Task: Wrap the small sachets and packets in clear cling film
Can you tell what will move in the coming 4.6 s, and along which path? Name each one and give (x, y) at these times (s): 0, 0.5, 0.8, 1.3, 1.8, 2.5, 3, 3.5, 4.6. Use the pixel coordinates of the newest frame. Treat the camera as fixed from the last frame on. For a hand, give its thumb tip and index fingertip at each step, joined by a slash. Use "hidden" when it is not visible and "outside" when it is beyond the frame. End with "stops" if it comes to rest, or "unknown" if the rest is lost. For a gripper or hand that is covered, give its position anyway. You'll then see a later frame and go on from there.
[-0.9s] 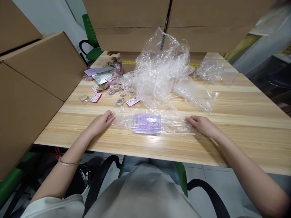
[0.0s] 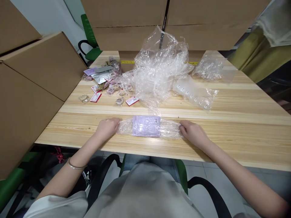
purple flat packet: (146, 126) (145, 127) (145, 127) (145, 127) (144, 126) (152, 126) (252, 74) hidden hidden
clear cling film strip: (149, 127) (148, 127) (145, 126) (136, 127) (146, 126) (150, 127) (252, 75) hidden hidden
left hand: (116, 123)/(117, 125) (158, 143)/(160, 128) (155, 138)/(158, 131) (118, 135)/(121, 140) (154, 141)/(156, 124) (141, 127)/(145, 122) (134, 123)/(133, 117) (136, 123)/(137, 119) (139, 123)/(139, 112)
right hand: (183, 126)/(183, 131) (175, 127)/(186, 130) (161, 122)/(161, 121) (148, 132)/(141, 126) (148, 130)/(143, 128) (161, 138)/(153, 129) (267, 77)/(250, 81) (213, 71)/(221, 67) unknown

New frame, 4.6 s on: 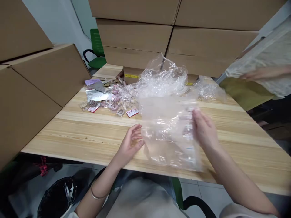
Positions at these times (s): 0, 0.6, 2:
clear film sheet with printed marks: hidden (147, 153) (156, 153)
left hand: (141, 138)/(141, 126) (136, 142)/(132, 145) unknown

